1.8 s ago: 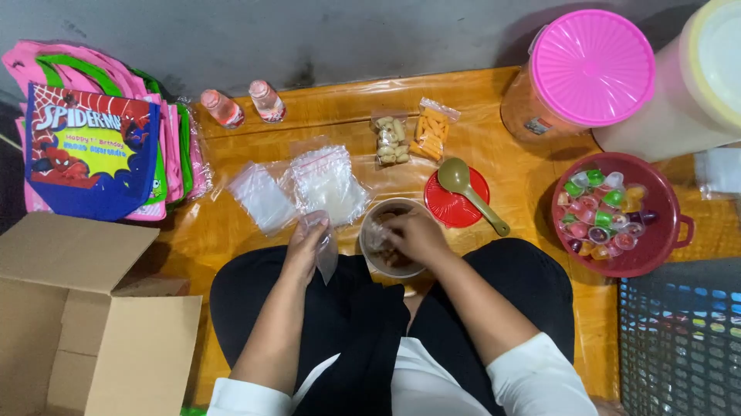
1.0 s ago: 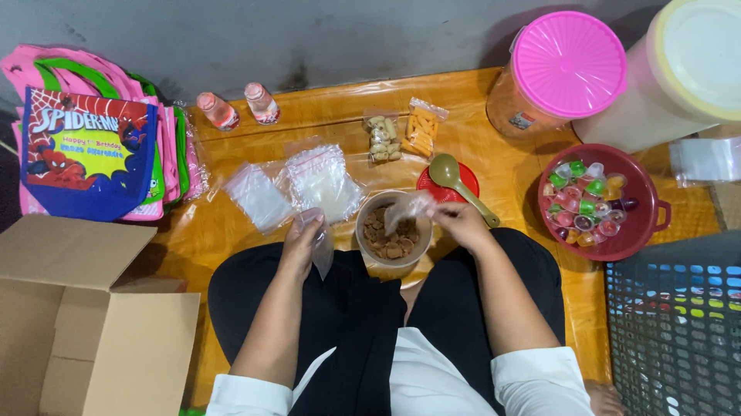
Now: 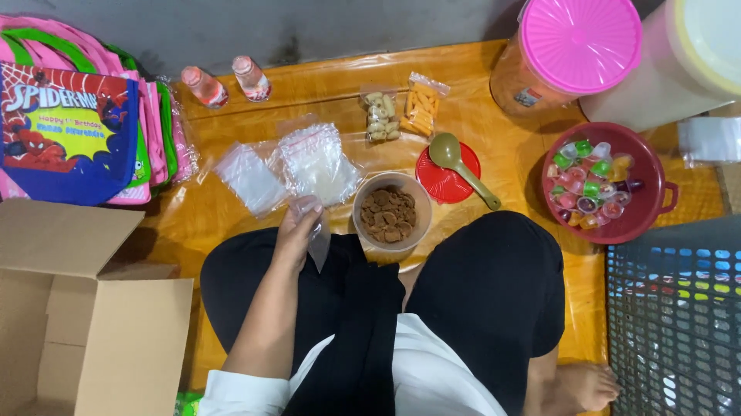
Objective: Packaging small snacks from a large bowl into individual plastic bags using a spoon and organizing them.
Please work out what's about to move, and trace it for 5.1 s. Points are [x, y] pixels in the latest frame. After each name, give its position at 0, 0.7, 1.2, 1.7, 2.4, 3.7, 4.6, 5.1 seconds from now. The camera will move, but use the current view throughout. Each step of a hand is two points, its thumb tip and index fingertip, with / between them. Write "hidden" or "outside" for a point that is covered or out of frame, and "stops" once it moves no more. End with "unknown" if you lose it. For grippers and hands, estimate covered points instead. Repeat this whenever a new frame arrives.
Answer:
small clear zip bag: [313, 229] [313, 226] [316, 225] [327, 230] [339, 241] [344, 229] stops
olive green plastic spoon: [460, 168] [460, 168] [447, 174] [474, 167] [403, 206] [399, 238] [387, 236] [408, 222]
left hand: [318, 206]/[314, 197] [319, 204]/[308, 192] [325, 203]/[315, 192] [338, 214]/[337, 201] [355, 228]/[356, 210] [365, 236]/[347, 200] [369, 236]/[353, 210] [365, 239]/[350, 213]
right hand: outside/[580, 412] [483, 190]/[497, 172] [465, 201]/[472, 193] [482, 212]/[494, 179] [398, 205]/[411, 206] [413, 259]/[406, 255] [391, 263]/[378, 251] [409, 226]/[408, 218]

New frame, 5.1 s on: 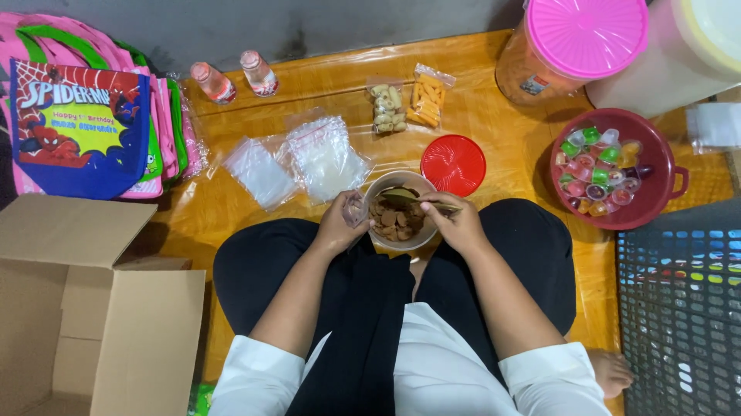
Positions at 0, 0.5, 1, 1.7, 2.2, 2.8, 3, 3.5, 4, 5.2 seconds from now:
olive green plastic spoon: [419, 201] [409, 212] [411, 218] [426, 211] [432, 205] [427, 204] [410, 209] [421, 202] [410, 209] [414, 207]
right hand: [420, 206]/[419, 198] [416, 212]/[413, 207] [413, 213]/[413, 206] [446, 190]/[440, 193] [450, 205]/[440, 206] [430, 208]/[426, 204] [407, 219]/[404, 211] [425, 205]/[421, 199] [405, 218]/[401, 210] [422, 196]/[419, 193]

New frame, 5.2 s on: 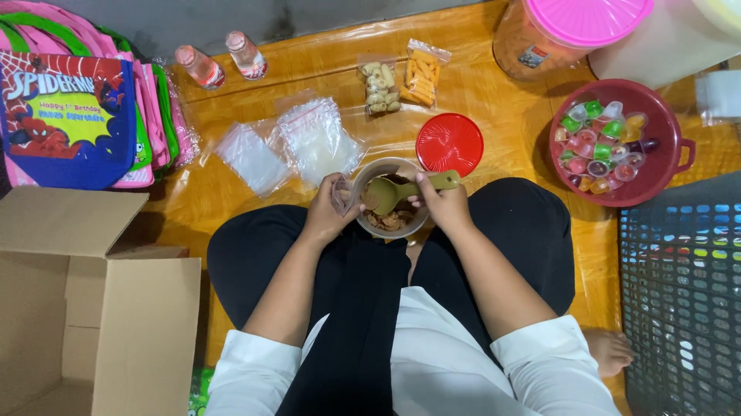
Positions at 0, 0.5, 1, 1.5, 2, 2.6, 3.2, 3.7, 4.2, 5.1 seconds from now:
small clear zip bag: [342, 195] [342, 195] [341, 195] [342, 195] [340, 196] [338, 197] [325, 200] [314, 193] [316, 180] [318, 179]
olive green plastic spoon: [406, 190] [428, 181] [419, 182] [411, 188] [407, 187] [430, 179] [438, 151] [498, 118] [460, 158] [457, 168]
round red lid: [449, 146] [449, 146] [449, 146] [449, 146] [449, 146] [449, 146] [449, 146] [449, 146] [446, 148] [421, 143]
left hand: [363, 205]/[344, 178] [367, 204]/[345, 178] [367, 204]/[346, 179] [365, 203]/[346, 178] [362, 203]/[345, 177] [358, 203]/[343, 177] [330, 189]/[312, 163] [304, 179]/[300, 179] [322, 186]/[309, 157] [325, 187]/[310, 164]
right hand: [414, 178]/[412, 175] [454, 173]/[439, 176] [427, 182]/[419, 180] [415, 182]/[412, 178] [421, 174]/[418, 173] [453, 167]/[441, 169] [480, 146]/[472, 145] [546, 120]/[524, 120] [477, 128]/[487, 123] [456, 143]/[463, 144]

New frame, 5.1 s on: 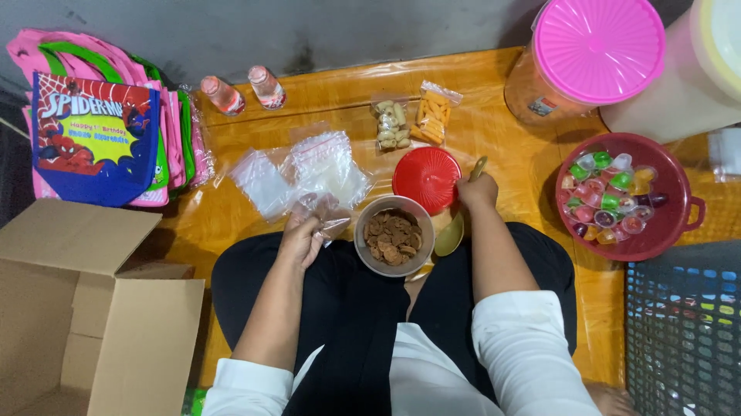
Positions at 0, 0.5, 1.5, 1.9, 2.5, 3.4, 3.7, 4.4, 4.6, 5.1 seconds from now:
small clear zip bag: [321, 215] [312, 215] [303, 216] [305, 217] [318, 221] [335, 225] [335, 228] [362, 236] stops
olive green plastic spoon: [460, 208] [396, 259] [378, 261] [391, 250] [427, 217] [497, 154] stops
round red lid: [426, 180] [394, 222] [387, 237] [388, 236] [427, 199] [493, 134] stops
round plastic tub of brown snacks: [394, 236] [394, 236] [394, 236] [389, 242] [425, 207] [488, 145] stops
left hand: [327, 222]/[315, 199] [315, 213]/[302, 200] [290, 205]/[287, 204] [291, 207]/[289, 201] [311, 213]/[307, 200] [329, 221]/[329, 213] [333, 220]/[333, 208] [357, 240]/[356, 227] [362, 241]/[361, 223] [359, 236]/[360, 222]
right hand: [459, 184]/[468, 185] [398, 268]/[391, 253] [359, 289]/[342, 275] [373, 279]/[354, 263] [408, 236]/[388, 222] [473, 179]/[457, 151] [479, 178]/[462, 148] [376, 243]/[378, 224] stops

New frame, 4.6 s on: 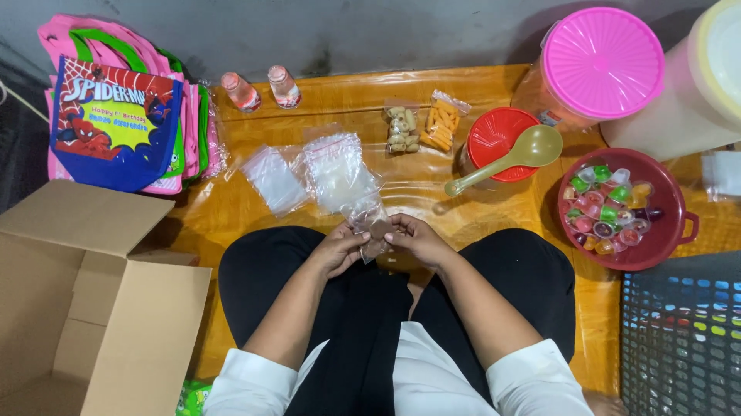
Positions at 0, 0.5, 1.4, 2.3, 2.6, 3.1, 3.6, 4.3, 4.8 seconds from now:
left hand: [373, 235]/[372, 219] [369, 231]/[370, 219] [374, 230]/[374, 219] [380, 244]/[376, 221] [377, 233]/[378, 220] [373, 229]/[377, 218] [367, 225]/[376, 217] [366, 217]/[367, 210] [357, 215]/[357, 214]
right hand: [384, 237]/[384, 222] [381, 235]/[385, 221] [386, 233]/[390, 210] [389, 217]/[390, 209] stops

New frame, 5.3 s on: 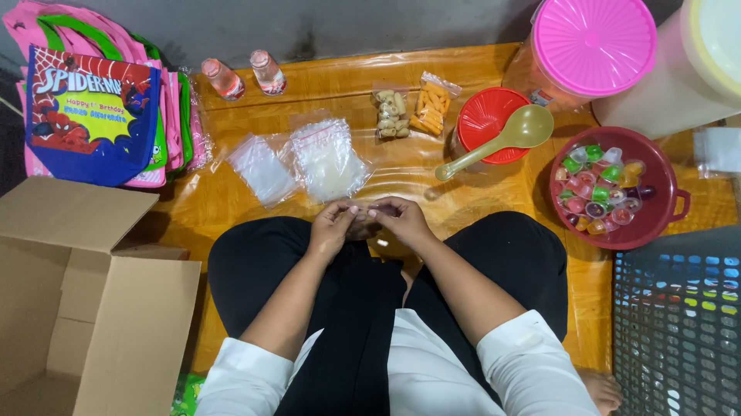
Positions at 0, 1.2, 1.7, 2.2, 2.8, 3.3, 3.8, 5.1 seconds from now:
small clear zip bag: [364, 218] [364, 222] [361, 226] [399, 117] [403, 108] stops
olive green plastic spoon: [500, 141] [500, 141] [500, 141] [500, 141] [506, 132] [514, 133] stops
small clear zip bag: hidden hidden hidden hidden hidden hidden [258, 166] [369, 254]
left hand: [353, 207]/[354, 203] [354, 208]/[363, 209] [334, 198]/[345, 190] [320, 193]/[332, 186] [321, 189]/[329, 183] [235, 174]/[229, 176] [260, 175]/[252, 167] [375, 230]/[360, 225]
right hand: [370, 214]/[370, 203] [373, 212]/[379, 209] [361, 236]/[362, 219] [391, 130]/[426, 122] [450, 153]/[446, 120] [453, 149]/[461, 115] [526, 152]/[542, 134] [381, 240]/[377, 226]

